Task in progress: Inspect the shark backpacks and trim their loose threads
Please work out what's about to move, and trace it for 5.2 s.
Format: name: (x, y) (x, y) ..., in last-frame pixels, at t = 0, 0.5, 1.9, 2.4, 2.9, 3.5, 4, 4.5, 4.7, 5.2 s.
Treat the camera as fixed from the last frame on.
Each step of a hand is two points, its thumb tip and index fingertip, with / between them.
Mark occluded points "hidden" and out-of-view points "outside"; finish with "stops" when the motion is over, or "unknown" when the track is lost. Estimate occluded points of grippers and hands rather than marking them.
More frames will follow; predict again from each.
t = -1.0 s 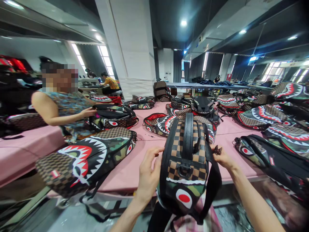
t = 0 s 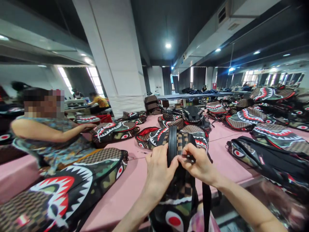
checkered camo shark backpack: (176, 180) (182, 176) (168, 170) (166, 171) (173, 170) (174, 171) (176, 174) (175, 174) (179, 181) (180, 208)
small dark thread snips: (188, 159) (200, 130) hidden hidden hidden hidden (202, 169) (201, 155) (213, 157) (189, 167)
left hand: (173, 155)/(171, 145) (174, 156)/(177, 148) (175, 169)/(173, 149) (181, 166)/(174, 152) (184, 173)/(171, 165) (183, 174)/(185, 165) (184, 145)/(174, 155) (155, 172)/(162, 178) (159, 159)/(177, 165) (164, 166)/(172, 168)
right hand: (180, 158)/(184, 157) (197, 131)/(197, 129) unknown

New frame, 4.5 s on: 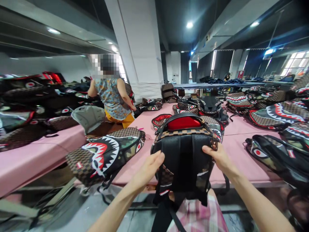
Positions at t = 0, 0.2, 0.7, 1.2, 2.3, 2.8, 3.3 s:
checkered camo shark backpack: (183, 158) (187, 164) (185, 188) (183, 178) stops
small dark thread snips: (213, 145) (227, 149) (198, 155) (197, 167) (198, 165) (198, 168) (199, 168)
left hand: (166, 152)/(171, 159) (169, 140)/(186, 149) (175, 150)/(182, 153) (171, 163)/(179, 166) (194, 178)/(190, 184) (189, 183)/(190, 185) (186, 182)/(186, 186)
right hand: (202, 146)/(198, 145) (210, 149)/(206, 144) (192, 155)/(192, 158) (191, 166)/(191, 171) (193, 164)/(195, 171) (193, 166)/(196, 173) (195, 170)/(198, 166)

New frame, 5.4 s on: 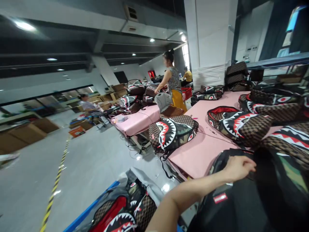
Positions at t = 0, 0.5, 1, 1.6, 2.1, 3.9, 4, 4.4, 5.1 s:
checkered camo shark backpack: (251, 197) (253, 201) (255, 206) (257, 205) (259, 211) (243, 209) (245, 214) (247, 228) (241, 216)

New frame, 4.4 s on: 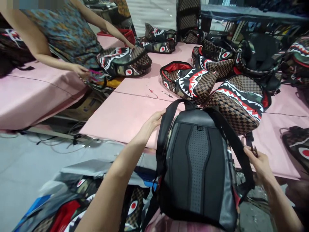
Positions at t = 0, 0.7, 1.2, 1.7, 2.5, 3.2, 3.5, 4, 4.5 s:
small dark thread snips: (254, 152) (247, 159) (242, 162) (189, 134) (190, 125) (186, 123) (186, 122) (214, 145) (225, 171)
right hand: (243, 148)/(241, 148) (236, 156)/(237, 152) (233, 157)/(232, 151) (190, 137)/(192, 131) (192, 126)/(193, 126) (186, 124)/(187, 124) (188, 123)/(188, 125) (210, 146)/(210, 144) (217, 170)/(214, 169)

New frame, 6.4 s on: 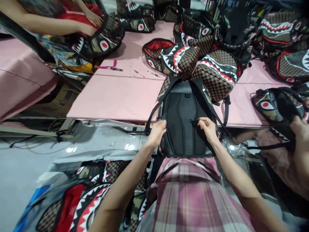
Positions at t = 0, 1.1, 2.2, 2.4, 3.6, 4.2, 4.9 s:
checkered camo shark backpack: (186, 119) (202, 130) (202, 130) (194, 130) (188, 125) (187, 127) (187, 134)
small dark thread snips: (195, 122) (215, 174) (210, 166) (239, 157) (228, 108) (213, 112) (195, 116)
left hand: (167, 125)/(168, 124) (190, 131)/(193, 137) (204, 146)/(191, 145) (191, 148)/(176, 146) (170, 121)/(167, 120) (189, 105)/(186, 102) (183, 125)/(188, 120)
right hand: (200, 122)/(199, 121) (215, 171)/(212, 167) (216, 164)/(210, 161) (233, 153)/(232, 154) (223, 105)/(219, 108) (198, 119)/(193, 114) (197, 117)/(193, 116)

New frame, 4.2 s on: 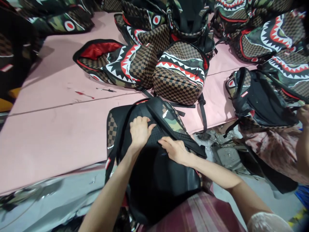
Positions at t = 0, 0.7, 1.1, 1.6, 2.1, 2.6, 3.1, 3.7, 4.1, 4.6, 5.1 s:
checkered camo shark backpack: (157, 158) (161, 164) (157, 159) (160, 159) (159, 159) (159, 159) (157, 160) (160, 157) (158, 155) (157, 160) (161, 160)
small dark thread snips: (186, 124) (167, 136) (163, 135) (162, 127) (160, 119) hidden hidden hidden hidden hidden hidden
left hand: (155, 125)/(150, 122) (153, 154)/(159, 144) (156, 131)/(160, 130) (151, 128)/(154, 129) (148, 131)/(153, 131) (149, 130)/(153, 130) (143, 124)/(149, 131) (149, 150)/(154, 148) (148, 147)/(153, 146) (151, 136)/(149, 134) (147, 133)/(149, 134)
right hand: (168, 143)/(160, 139) (169, 137)/(164, 136) (167, 135)/(166, 136) (157, 122)/(159, 114) (160, 124)/(159, 117) (158, 124)/(159, 122) (159, 122)/(159, 121) (161, 134)/(161, 133) (157, 135)/(158, 134) (149, 123)/(152, 123) (155, 129)/(157, 130)

